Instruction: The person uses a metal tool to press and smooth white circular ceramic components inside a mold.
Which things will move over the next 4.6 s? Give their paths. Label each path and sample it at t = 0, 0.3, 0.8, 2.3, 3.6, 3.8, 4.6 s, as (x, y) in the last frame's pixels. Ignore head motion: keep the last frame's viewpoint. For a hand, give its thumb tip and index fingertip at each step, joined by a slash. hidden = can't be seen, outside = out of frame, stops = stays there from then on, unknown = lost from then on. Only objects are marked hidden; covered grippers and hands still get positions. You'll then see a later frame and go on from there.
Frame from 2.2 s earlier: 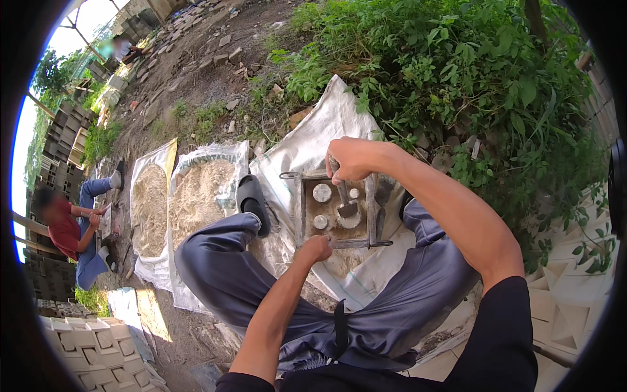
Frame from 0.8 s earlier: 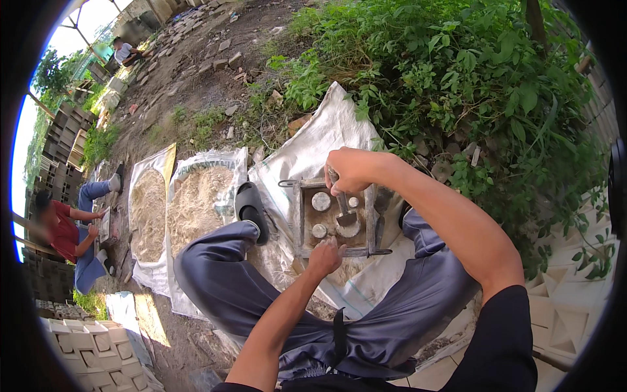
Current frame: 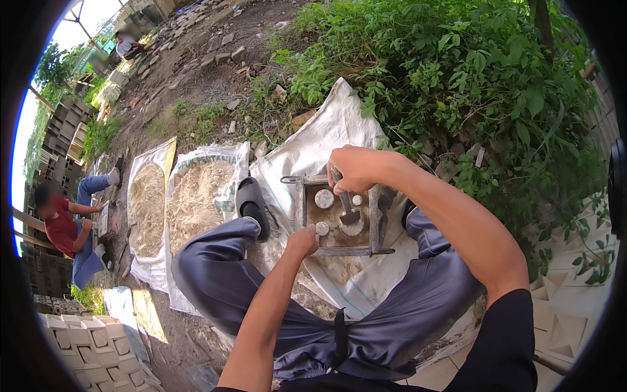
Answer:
metal tamping tool: (344, 197) (341, 203) (347, 207) (370, 207) (342, 227) (338, 232) (312, 224)
left hand: (319, 239)/(314, 231) (313, 240)/(305, 216) (346, 248)/(339, 247) (307, 235)/(299, 218) (303, 240)/(298, 216) (305, 244)/(300, 216) (307, 251)/(302, 216)
right hand: (341, 193)/(340, 185) (338, 197)/(336, 187) (340, 201)/(338, 192) (352, 201)/(358, 217) (328, 219)/(336, 234) (322, 217)/(330, 236) (295, 216)/(303, 233)

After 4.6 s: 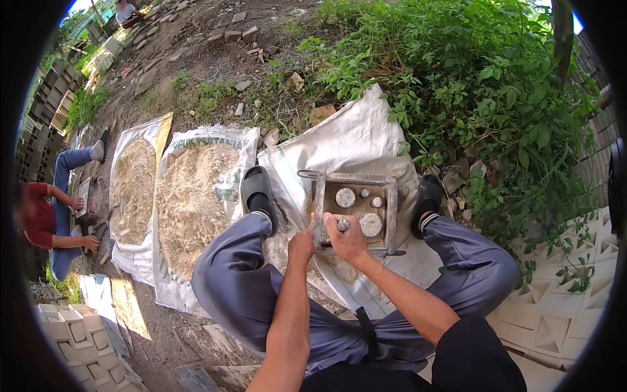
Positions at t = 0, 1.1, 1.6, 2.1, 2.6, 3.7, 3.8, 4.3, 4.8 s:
metal tamping tool: (343, 225) (395, 241) (364, 246) (354, 238) (391, 245) (399, 213) (410, 214) (424, 190) (423, 192)
left hand: (315, 249)/(312, 214) (308, 248)/(301, 211) (312, 250)/(306, 214) (312, 247)/(307, 213) (311, 248)/(304, 212) (314, 238)/(306, 211) (327, 229)/(322, 208) (367, 241)/(370, 225) (367, 237)/(365, 227)
right hand: (326, 216)/(331, 234) (391, 226)/(390, 245) (353, 232)/(355, 246) (343, 225)/(342, 242) (380, 230)/(380, 249) (392, 188)/(396, 211) (402, 181)/(412, 206) (411, 167)/(407, 184) (407, 158)/(408, 185)

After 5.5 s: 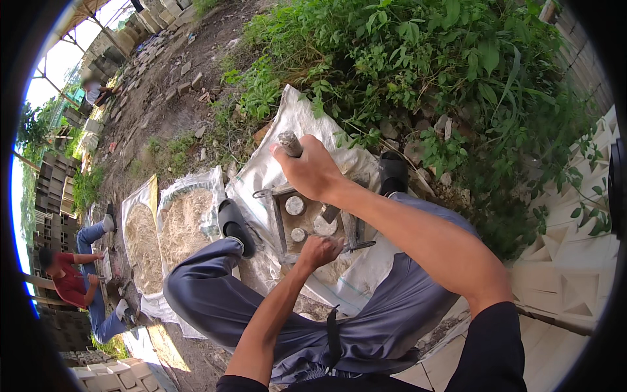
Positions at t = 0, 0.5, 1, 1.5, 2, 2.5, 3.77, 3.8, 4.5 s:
metal tamping tool: (312, 180) (303, 183) (299, 192) (314, 202) (330, 223) (337, 227) (326, 177) (325, 176) (338, 215)
left hand: (334, 244)/(330, 239) (349, 253)/(339, 233) (318, 244)/(305, 232) (328, 252)/(308, 224) (324, 245)/(315, 240) (321, 244)/(314, 239) (318, 242)/(317, 221) stops
right hand: (264, 148)/(286, 173) (264, 152)/(279, 173) (258, 172)/(282, 185) (287, 200)/(310, 216) (312, 220)/(326, 236) (334, 206)/(343, 230) (318, 159)/(326, 176) (315, 160)/(324, 176) (326, 196)/(335, 219)

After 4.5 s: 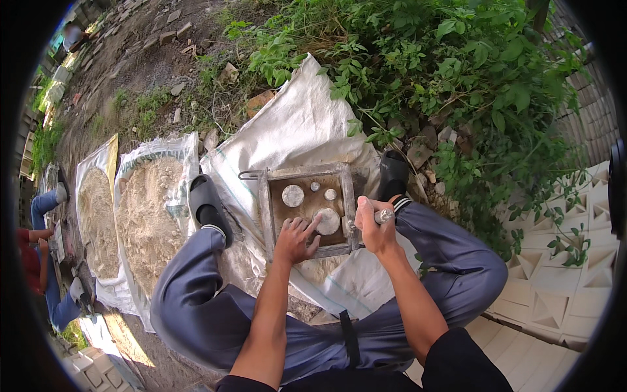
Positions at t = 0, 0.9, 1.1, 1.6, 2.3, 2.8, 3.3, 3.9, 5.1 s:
metal tamping tool: (370, 220) (370, 239) (370, 236) (370, 241) (365, 245) (362, 242) (364, 241) (359, 255) (358, 252)
right hand: (360, 196)/(366, 223) (367, 217)/(363, 239) (370, 215)/(370, 240) (368, 220)/(367, 245) (368, 224)/(360, 244) (352, 247)/(355, 239) (354, 241)/(357, 235) (350, 260)/(354, 252) (357, 254)/(354, 245)

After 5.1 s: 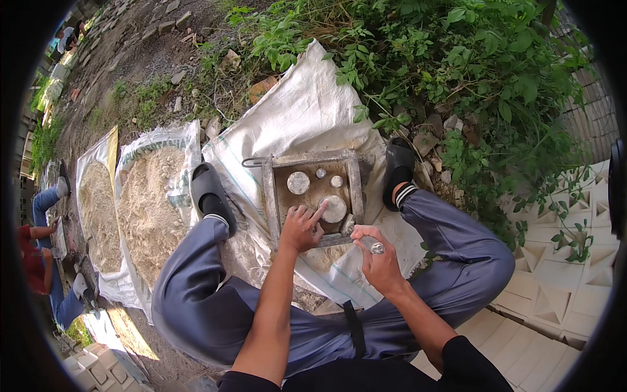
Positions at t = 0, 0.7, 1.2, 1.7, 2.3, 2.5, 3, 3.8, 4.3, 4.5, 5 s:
metal tamping tool: (366, 240) (374, 232) (374, 235) (372, 236) (374, 231) (371, 236) (370, 235) (358, 238) (344, 238) (336, 235) (314, 240)
left hand: (318, 227)/(326, 201) (317, 226)/(326, 200) (315, 228)/(324, 201) (315, 228)/(324, 203) (317, 227)/(325, 200) (317, 226)/(325, 200) (317, 227)/(326, 201) (280, 215)/(267, 201) (272, 204)/(278, 208) (270, 204)/(277, 207) (272, 201)/(279, 201)
right hand: (365, 242)/(362, 234) (369, 235)/(370, 226) (368, 239)/(369, 230) (369, 242)/(369, 234) (366, 236)/(369, 227) (363, 240)/(367, 231) (360, 239)/(366, 231) (352, 241)/(362, 233) (335, 243)/(341, 234) (331, 243)/(336, 231) (302, 243)/(306, 230)

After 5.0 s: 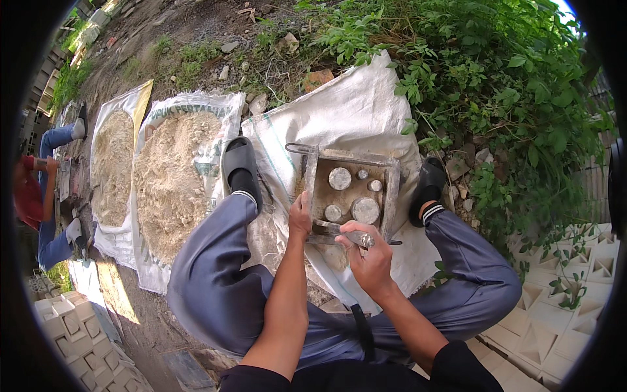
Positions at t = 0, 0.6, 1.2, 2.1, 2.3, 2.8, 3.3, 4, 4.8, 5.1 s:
metal tamping tool: (353, 236) (343, 255) (339, 258) (375, 252) (387, 250) (402, 244) (436, 228) (390, 214) (391, 241) (391, 241)
left hand: (303, 191)/(309, 193) (302, 192)/(309, 196) (299, 195)/(304, 195) (301, 193)/(305, 196) (299, 193)/(303, 196) (297, 193)/(299, 196) (300, 189)/(297, 188) (296, 185)/(278, 178) (292, 190)/(293, 195) (288, 191)/(289, 193)
right hand: (340, 237)/(348, 225) (333, 259)/(337, 249) (338, 274)/(342, 263) (369, 258)/(378, 250) (382, 255)/(392, 249) (399, 245)/(407, 241) (449, 208)/(451, 209) (391, 212)/(398, 208) (365, 189)/(361, 186) (370, 189)/(363, 189)

